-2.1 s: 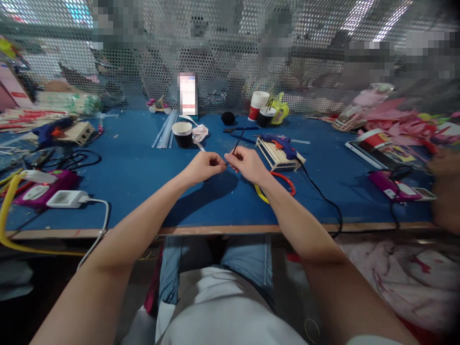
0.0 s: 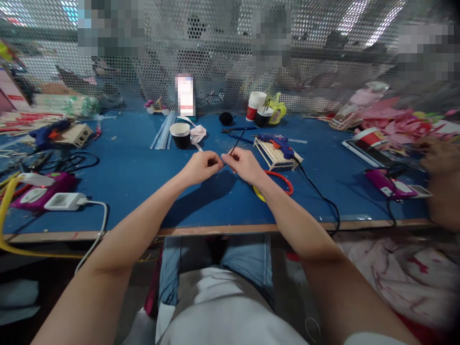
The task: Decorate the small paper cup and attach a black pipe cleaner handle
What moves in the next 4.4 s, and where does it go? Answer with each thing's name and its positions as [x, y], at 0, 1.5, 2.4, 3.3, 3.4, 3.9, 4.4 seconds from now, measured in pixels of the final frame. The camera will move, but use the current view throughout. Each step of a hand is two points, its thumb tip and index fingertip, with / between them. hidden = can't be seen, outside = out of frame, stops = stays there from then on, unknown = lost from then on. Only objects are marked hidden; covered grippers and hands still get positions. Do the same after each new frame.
black pipe cleaner stem: [234, 148] [233, 147] [234, 147] [217, 129] [210, 122] [166, 89] [169, 88]
small black yarn ball: hidden hidden hidden [206, 170] [206, 170] [206, 170] [209, 125]
left hand: [222, 167]/[220, 169] [225, 165]/[217, 170] [225, 168]/[220, 169] [221, 152]/[214, 156] [217, 148]/[212, 151] [188, 123]/[179, 128] [181, 122]/[176, 123]
right hand: [221, 155]/[227, 162] [220, 157]/[223, 160] [220, 156]/[226, 162] [229, 144]/[216, 152] [220, 151]/[206, 160] [223, 158]/[223, 164] unknown

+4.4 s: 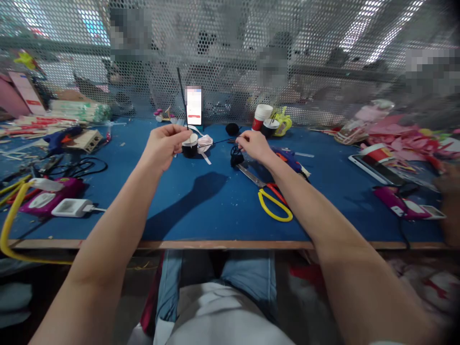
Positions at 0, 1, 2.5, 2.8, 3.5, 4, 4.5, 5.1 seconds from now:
black pipe cleaner stem: [183, 103] [221, 160] [233, 166] [242, 204] [214, 150] [240, 154] [241, 160] [240, 159]
small black yarn ball: [224, 137] [229, 82] [226, 135] stops
left hand: [192, 135]/[187, 135] [217, 179]/[213, 180] [223, 190]/[221, 188] [220, 221]/[224, 218] [218, 170]/[212, 174] [233, 173]/[227, 177] [230, 178]/[227, 181] [233, 179]/[230, 179]

